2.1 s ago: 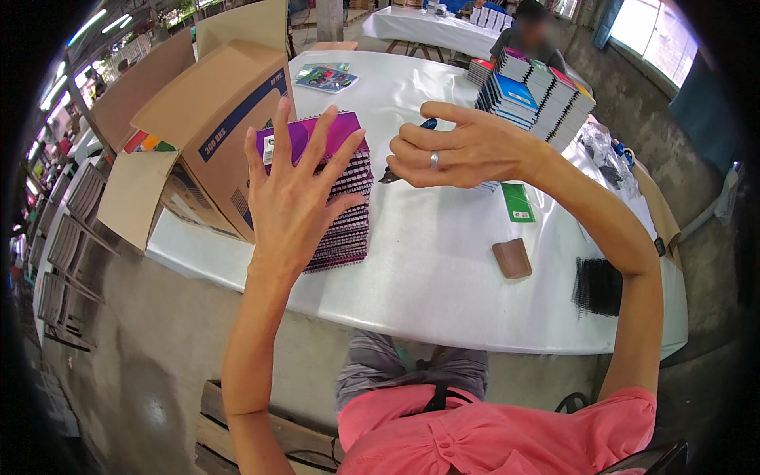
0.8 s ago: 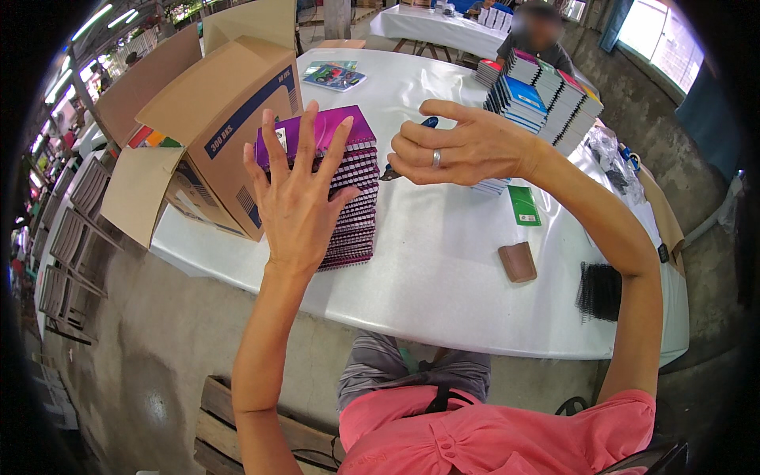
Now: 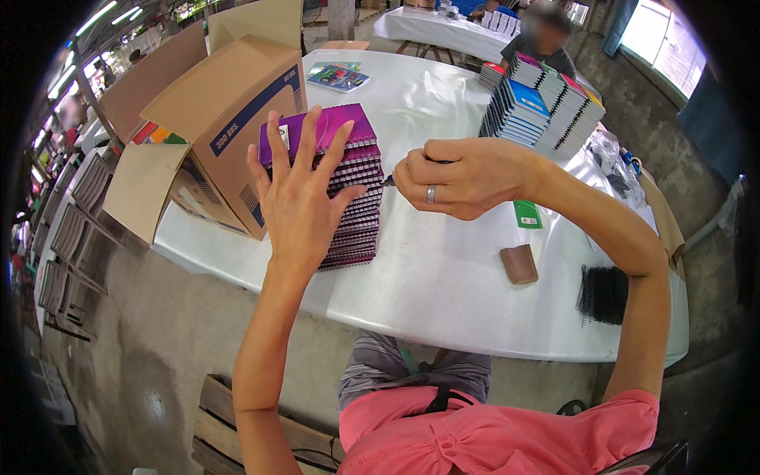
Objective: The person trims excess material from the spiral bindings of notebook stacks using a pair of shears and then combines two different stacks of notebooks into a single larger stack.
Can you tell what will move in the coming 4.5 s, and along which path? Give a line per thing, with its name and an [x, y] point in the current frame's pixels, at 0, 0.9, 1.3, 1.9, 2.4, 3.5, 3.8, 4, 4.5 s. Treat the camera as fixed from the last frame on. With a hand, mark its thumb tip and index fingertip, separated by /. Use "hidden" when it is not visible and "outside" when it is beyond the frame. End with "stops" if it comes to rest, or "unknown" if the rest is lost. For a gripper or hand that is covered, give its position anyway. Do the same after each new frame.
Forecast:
blue-handled shears: [395, 179] [412, 147] [404, 151] [407, 145] [408, 154] [407, 140] [395, 167] [415, 130] [406, 132]
left hand: [354, 192]/[351, 123] [352, 123]/[339, 77] [360, 128]/[357, 113] [356, 130]/[356, 114] [354, 129]/[356, 114] [358, 131]/[358, 114] [355, 129]/[356, 114] [359, 131]/[358, 115] [360, 133]/[357, 116]
right hand: [428, 186]/[415, 177] [438, 146]/[421, 143] [424, 156]/[400, 159] [428, 148]/[401, 149] [423, 162]/[398, 160] [428, 144]/[401, 148] [432, 181]/[428, 160] [438, 131]/[416, 124] [432, 136]/[406, 135]

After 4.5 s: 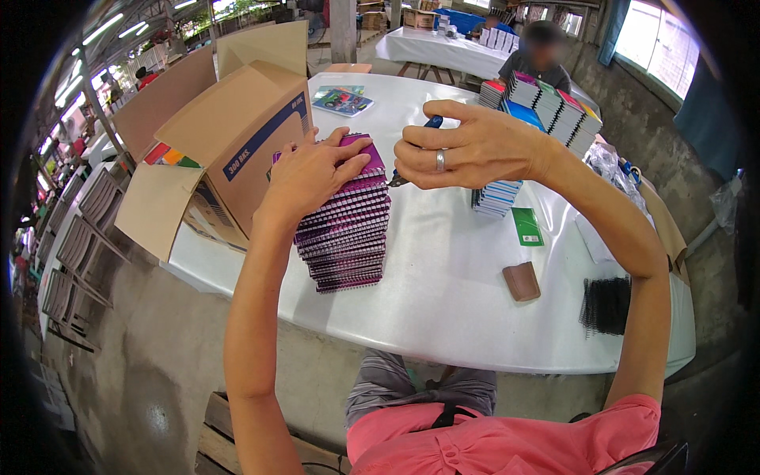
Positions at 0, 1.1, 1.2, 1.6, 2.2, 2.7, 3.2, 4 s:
blue-handled shears: [410, 160] [398, 182] [393, 185] [399, 146] [407, 148] [427, 166] [473, 290] [471, 284]
left hand: [367, 161]/[364, 144] [370, 164]/[364, 144] [367, 164]/[362, 144] [365, 159]/[363, 144] [372, 153]/[355, 144] [368, 156]/[362, 144] [285, 282]/[260, 260] [320, 256]/[331, 251]
right hand: [434, 164]/[410, 164] [443, 196]/[436, 186] [444, 194]/[434, 183] [425, 147]/[401, 151] [427, 162]/[416, 157] [436, 183]/[436, 159] [450, 276]/[453, 252] [395, 234]/[375, 256]

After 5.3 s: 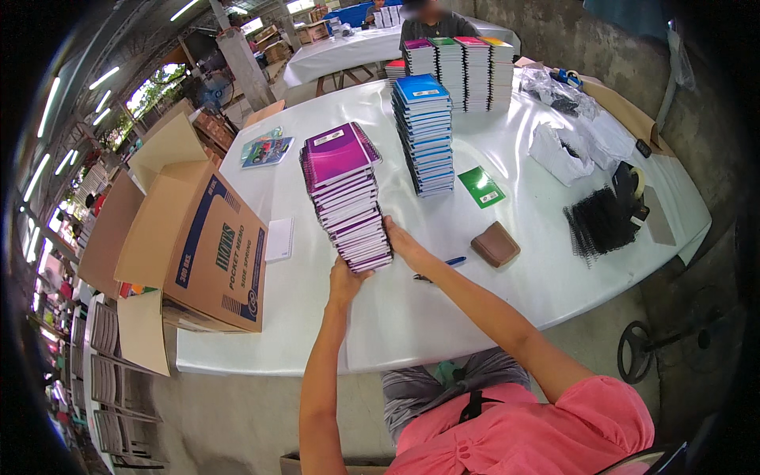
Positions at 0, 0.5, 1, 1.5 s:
stack of purple spiral notebooks: [347, 197] [372, 159] [365, 154] [373, 148]
left hand: [370, 270]/[356, 249] [387, 227]/[372, 207] [384, 218]/[370, 198] [391, 213]/[378, 192]
right hand: [385, 214]/[368, 217] [401, 174]/[397, 196] [468, 175]/[458, 158] [440, 200]/[434, 160]

